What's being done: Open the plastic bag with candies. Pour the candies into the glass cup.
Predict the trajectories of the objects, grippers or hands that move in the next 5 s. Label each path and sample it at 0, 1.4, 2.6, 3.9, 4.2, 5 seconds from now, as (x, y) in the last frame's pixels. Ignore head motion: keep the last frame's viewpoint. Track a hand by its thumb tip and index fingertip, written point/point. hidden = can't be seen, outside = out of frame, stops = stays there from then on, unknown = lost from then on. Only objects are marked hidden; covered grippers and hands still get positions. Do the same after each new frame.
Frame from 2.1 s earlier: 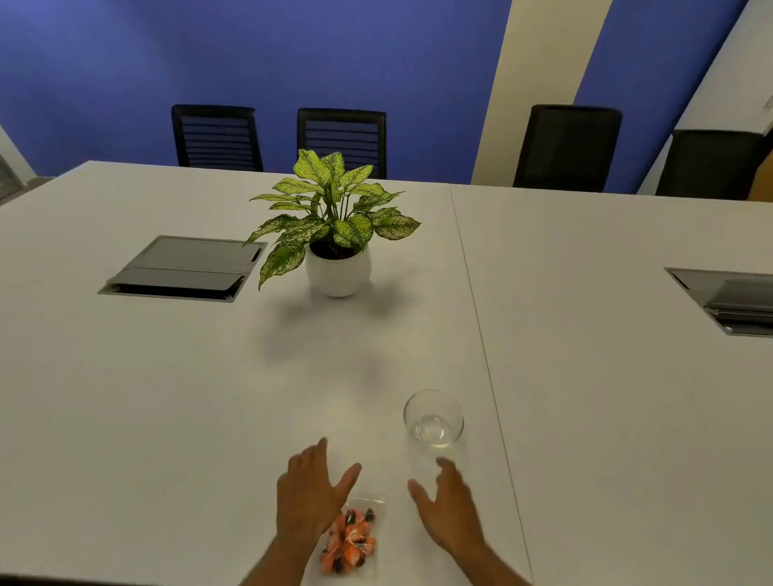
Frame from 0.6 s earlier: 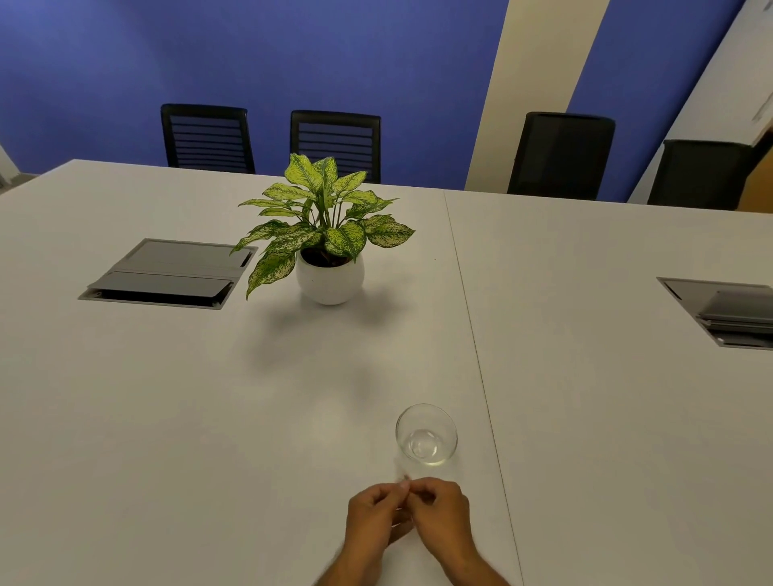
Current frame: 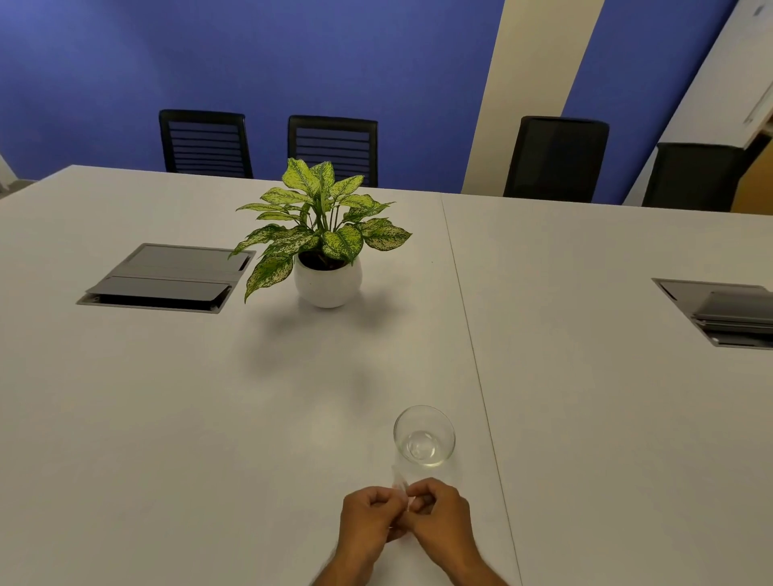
clear plastic bag: (402, 495) (405, 506) (448, 479) (449, 395) (420, 402) (435, 393)
orange and black wrapped candies: hidden (404, 506) (450, 484) (464, 415) (417, 438) (422, 440)
left hand: (403, 501)/(409, 506) (382, 496)/(377, 503) (416, 459)/(421, 459) (392, 444)/(372, 421) (394, 447)/(374, 422) (382, 443)/(372, 416)
right hand: (394, 521)/(404, 501) (431, 491)/(428, 491) (446, 450)/(422, 451) (448, 397)/(452, 386) (428, 398)/(429, 391) (450, 388)/(453, 379)

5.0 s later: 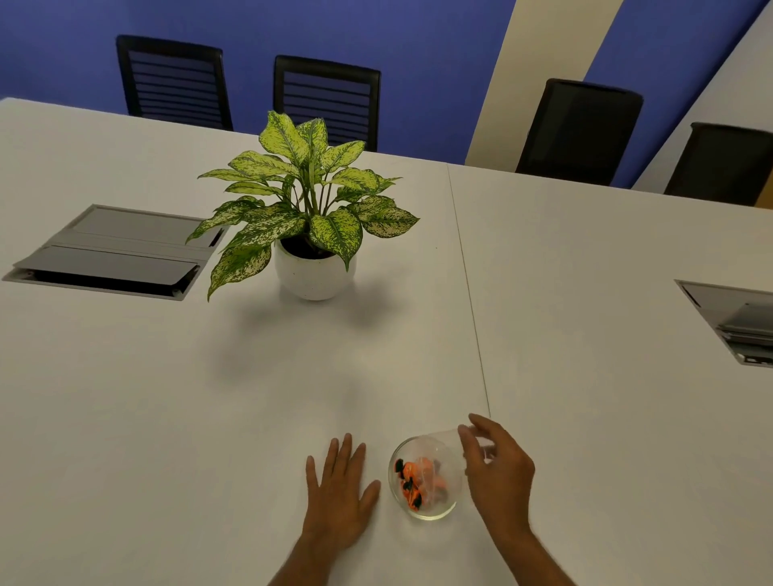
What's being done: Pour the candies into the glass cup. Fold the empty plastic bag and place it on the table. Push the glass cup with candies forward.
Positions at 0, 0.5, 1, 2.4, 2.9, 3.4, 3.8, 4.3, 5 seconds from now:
clear plastic bag: (449, 455) (416, 477) (408, 579) outside outside outside outside outside hidden
orange and black wrapped candies: (419, 481) (419, 481) (419, 481) (419, 481) (419, 481) (419, 481) (425, 486) (431, 453) (444, 314)
clear glass cup: (425, 478) (425, 478) (425, 478) (425, 478) (425, 478) (425, 478) (426, 481) (432, 448) (445, 309)
left hand: (373, 479)/(361, 442) (407, 479)/(384, 450) (391, 512)/(373, 486) outside/(332, 530) outside/(328, 515) (385, 471)/(370, 453) (403, 461)/(405, 457) (409, 423)/(417, 424) (425, 286)/(425, 293)
right hand: (462, 431)/(466, 418) (446, 451)/(451, 445) (418, 549)/(416, 526) outside/(375, 536) (384, 568)/(392, 528) (475, 469)/(471, 462) (467, 464)/(447, 464) (470, 429)/(453, 430) (474, 293)/(463, 302)

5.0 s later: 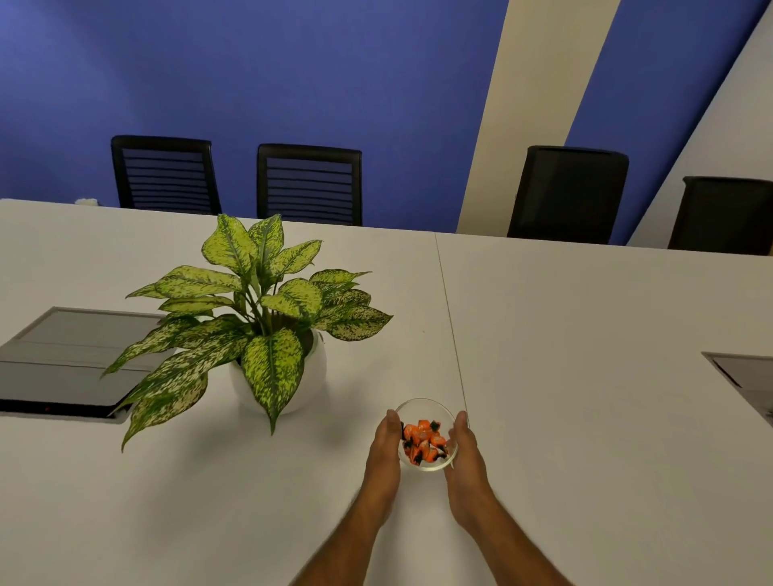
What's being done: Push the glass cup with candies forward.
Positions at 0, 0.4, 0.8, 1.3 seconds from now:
orange and black wrapped candies: (424, 441) (424, 406) (419, 402) (420, 401)
clear glass cup: (425, 435) (425, 399) (421, 396) (420, 394)
left hand: (395, 414)/(402, 410) (399, 374)/(408, 379) (397, 369)/(406, 380) (398, 370)/(392, 382)
right hand: (458, 415)/(450, 416) (452, 381)/(447, 388) (446, 379)/(440, 386) (454, 385)/(451, 389)

